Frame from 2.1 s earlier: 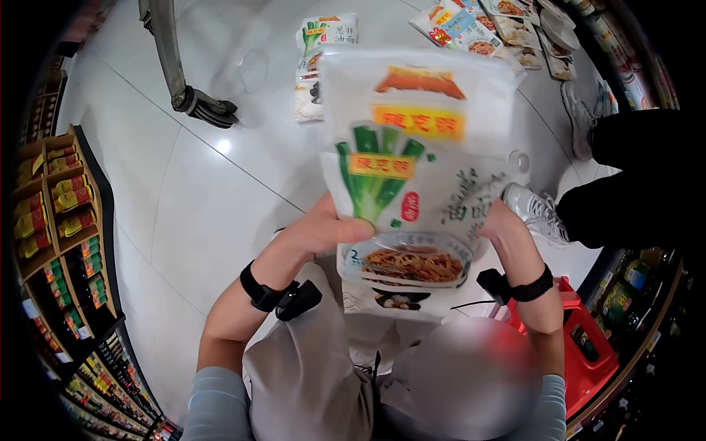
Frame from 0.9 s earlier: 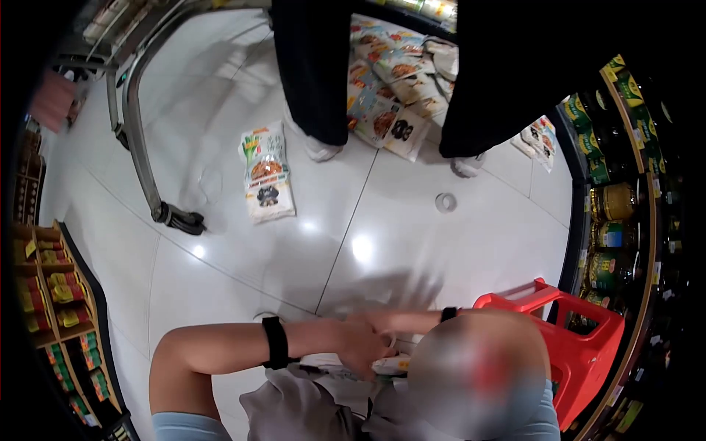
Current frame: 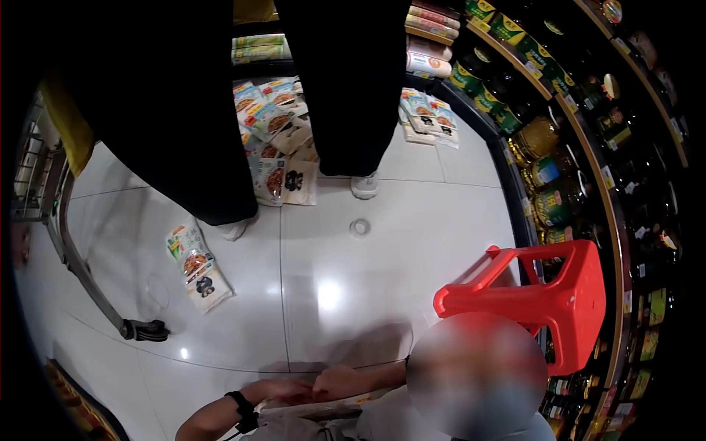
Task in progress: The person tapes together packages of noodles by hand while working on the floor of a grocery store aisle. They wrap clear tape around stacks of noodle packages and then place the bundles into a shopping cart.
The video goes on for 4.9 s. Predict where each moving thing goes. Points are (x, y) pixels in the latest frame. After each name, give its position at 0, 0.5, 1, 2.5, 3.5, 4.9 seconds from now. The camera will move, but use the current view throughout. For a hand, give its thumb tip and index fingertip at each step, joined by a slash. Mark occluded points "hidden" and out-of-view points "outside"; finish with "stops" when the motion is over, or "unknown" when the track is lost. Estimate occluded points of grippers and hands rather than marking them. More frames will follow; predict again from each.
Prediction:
white noodle pack bundle with green scallion sauce pouch: (331, 407) (318, 406) (311, 386) (231, 335) (254, 336) (235, 335)
roll of clear tape: hidden hidden (344, 301) (279, 331) hidden (259, 297)
left hand: (316, 389)/(323, 392) (321, 398)/(328, 397) (289, 378)/(303, 380) (218, 341)/(201, 324) (233, 336)/(230, 323) (202, 329)/(226, 320)
right hand: (321, 394)/(319, 394) (317, 392)/(315, 393) (342, 289)/(334, 292) (242, 325)/(239, 319) (275, 344)/(268, 330) (254, 319)/(247, 317)

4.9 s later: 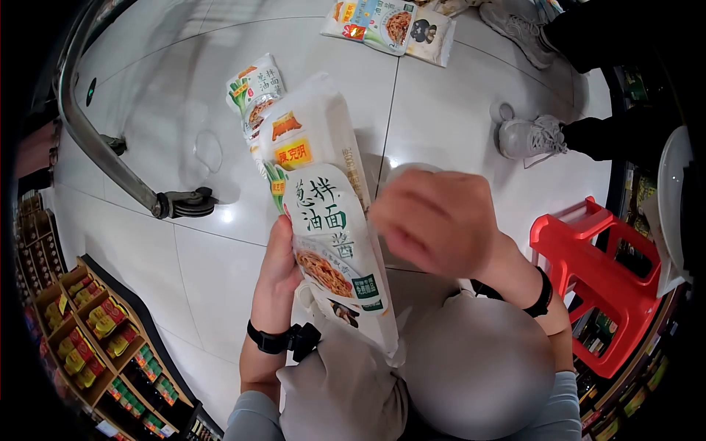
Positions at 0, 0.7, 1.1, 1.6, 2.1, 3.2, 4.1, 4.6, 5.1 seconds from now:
white noodle pack bundle with green scallion sauce pouch: (329, 226) (318, 222) (306, 205) (324, 191) (353, 209) outside stops
roll of clear tape: (410, 173) (410, 173) (410, 173) (410, 173) (410, 173) (433, 172) (532, 277) hidden hidden
left hand: (274, 213)/(312, 197) (272, 212)/(309, 192) (262, 206)/(287, 189) (322, 217)/(304, 201) (334, 207)/(335, 198) (233, 78)/(263, 67) (250, 131)/(242, 140) (270, 192)/(247, 173) (282, 200)/(250, 176)
right hand: (393, 215)/(387, 212) (384, 216)/(366, 211) (370, 206)/(352, 184) (387, 186)/(381, 183) (394, 203)/(399, 204) (424, 128)/(410, 136) (529, 254)/(524, 254) (551, 321)/(546, 323) (540, 284)/(537, 282)

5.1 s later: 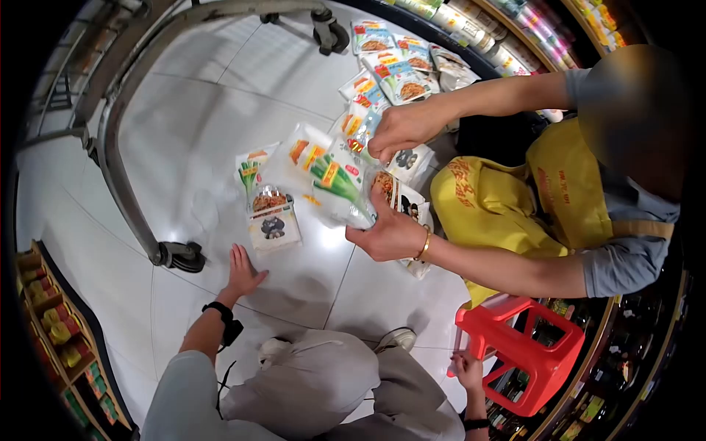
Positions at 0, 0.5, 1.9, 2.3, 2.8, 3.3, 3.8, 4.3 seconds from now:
white noodle pack bundle with green scallion sauce pouch: (268, 200) (268, 200) (268, 200) (268, 200) (268, 200) (269, 200) (279, 213) (291, 213)
left hand: (265, 272)/(240, 244) (261, 267)/(239, 241) (262, 271)/(240, 244) (262, 274)/(241, 244) (262, 270)/(241, 244) (252, 197)/(242, 203) (268, 201)/(262, 205) (284, 204)/(264, 213)
right hand: (458, 353)/(456, 351) (428, 321)/(428, 318) (395, 311)/(394, 310) (388, 309)/(385, 305) (390, 307)/(385, 304) (393, 309)/(389, 308) (376, 297)/(374, 295) (412, 314)/(406, 304)

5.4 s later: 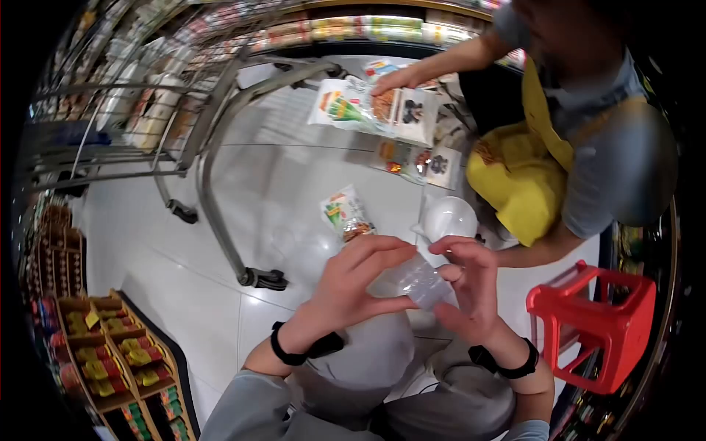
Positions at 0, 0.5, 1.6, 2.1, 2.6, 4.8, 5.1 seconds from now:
left hand: (412, 298)/(414, 251) (401, 271)/(400, 268) (356, 268)/(354, 276) (352, 257)/(351, 264) (350, 254)/(351, 260) unknown
right hand: (428, 302)/(452, 243) (425, 296)/(430, 249) (480, 302)/(479, 304) (491, 312)/(488, 313) (513, 307)/(510, 306) unknown

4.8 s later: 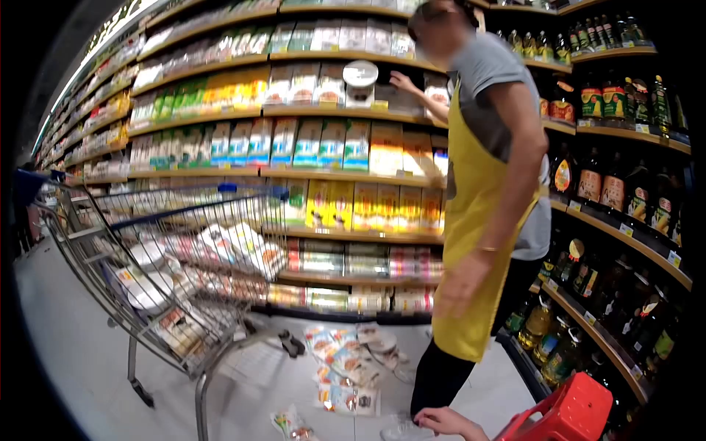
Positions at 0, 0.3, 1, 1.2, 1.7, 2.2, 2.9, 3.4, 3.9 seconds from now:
white noodle pack bundle with green scallion sauce pouch: (296, 427) (296, 427) (296, 420) (303, 413) (319, 373) (383, 304) stops
roll of clear tape: hidden hidden hidden hidden hidden (427, 413) (410, 422) stops

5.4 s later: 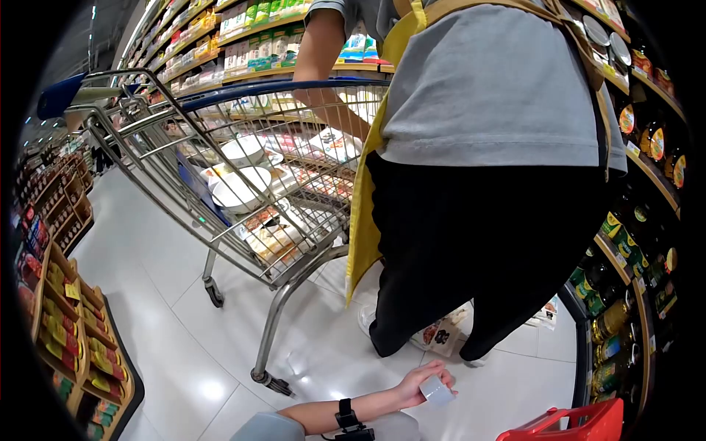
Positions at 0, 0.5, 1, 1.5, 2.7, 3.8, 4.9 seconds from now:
roll of clear tape: hidden hidden (433, 388) (390, 387) (466, 419) hidden hidden

